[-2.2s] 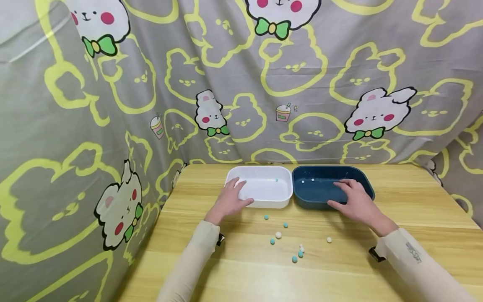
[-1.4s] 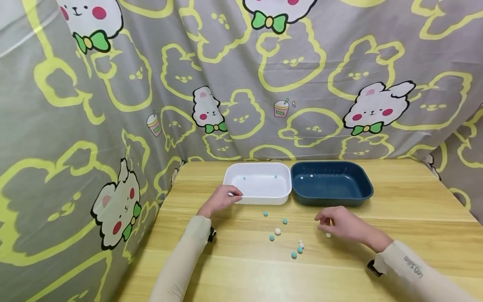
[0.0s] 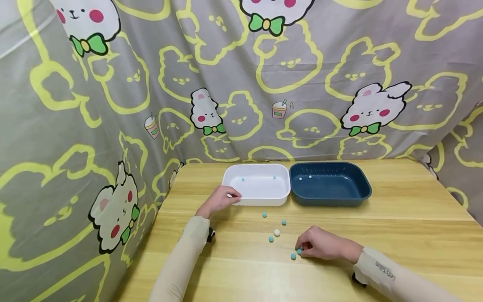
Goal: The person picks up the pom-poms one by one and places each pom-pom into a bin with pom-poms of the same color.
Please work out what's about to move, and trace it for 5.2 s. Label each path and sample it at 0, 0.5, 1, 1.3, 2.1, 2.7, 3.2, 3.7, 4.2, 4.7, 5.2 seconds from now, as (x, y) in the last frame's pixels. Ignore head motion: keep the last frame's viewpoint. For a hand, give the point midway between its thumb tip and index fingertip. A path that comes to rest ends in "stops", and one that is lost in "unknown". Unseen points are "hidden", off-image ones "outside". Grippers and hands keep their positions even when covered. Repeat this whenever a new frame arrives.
light blue pom-pom: (299, 251) (299, 247) (299, 245) (299, 241) (298, 222) (291, 199) (285, 191) (281, 188) (279, 186) (279, 183) (278, 180)
right hand: (299, 256) (301, 251) (300, 249) (300, 246) (299, 228) (292, 202) (286, 194) (282, 191) (279, 189) (280, 186) (279, 183)

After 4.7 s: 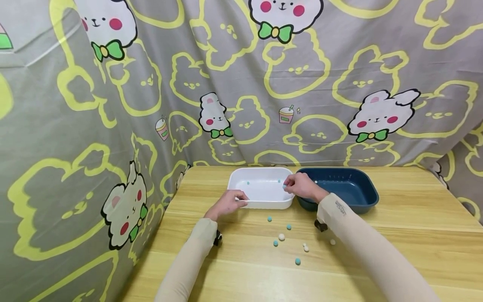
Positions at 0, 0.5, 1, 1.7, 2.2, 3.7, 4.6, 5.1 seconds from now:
right hand: (285, 189) (285, 187) (284, 185) (285, 184) (288, 189) (297, 236) (298, 264) (298, 264)

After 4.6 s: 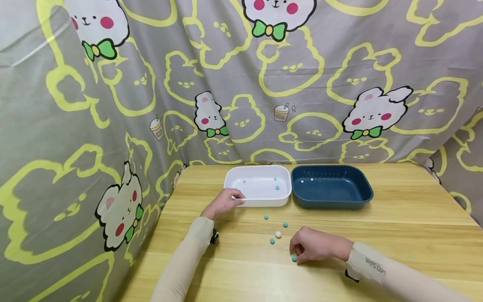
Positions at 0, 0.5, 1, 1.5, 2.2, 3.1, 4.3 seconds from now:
light blue pom-pom: (294, 258) (293, 256) (293, 255) (292, 255) (293, 249) (296, 217) (285, 186)
right hand: (295, 261) (294, 261) (295, 261) (295, 260) (294, 255) (296, 222) (285, 190)

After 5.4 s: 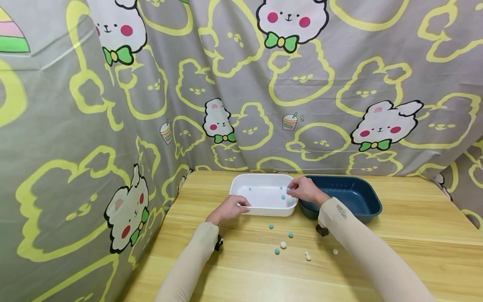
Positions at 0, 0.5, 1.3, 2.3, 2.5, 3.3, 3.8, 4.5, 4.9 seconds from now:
right hand: (288, 193) (288, 191) (288, 189) (290, 205) (290, 212) (292, 231) (292, 235) stops

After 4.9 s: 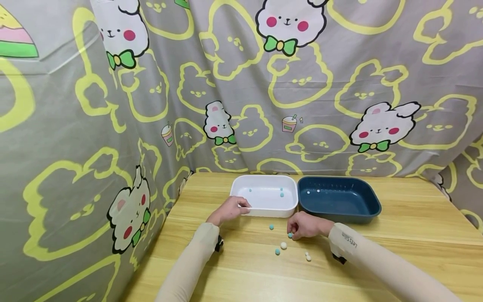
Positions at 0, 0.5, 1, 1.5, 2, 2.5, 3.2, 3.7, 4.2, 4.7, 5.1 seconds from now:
light blue pom-pom: (291, 235) (291, 236) (290, 228) (288, 211) (287, 203) (286, 201) (282, 197) (279, 197) (278, 195) stops
right hand: (292, 239) (293, 239) (292, 232) (290, 214) (289, 208) (288, 205) (284, 201) (280, 200) (281, 198) stops

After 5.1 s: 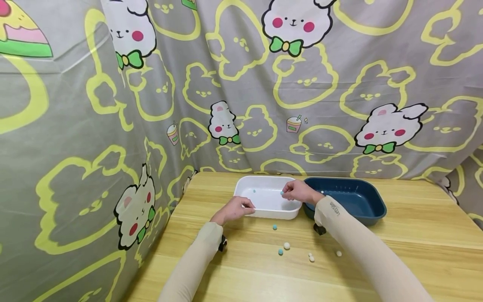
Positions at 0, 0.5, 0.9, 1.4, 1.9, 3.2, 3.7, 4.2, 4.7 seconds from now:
light blue pom-pom: (282, 193) (281, 191) (280, 190) (258, 201) stops
right hand: (284, 196) (283, 195) (282, 194) (283, 193) (283, 198) (284, 244) (281, 252) stops

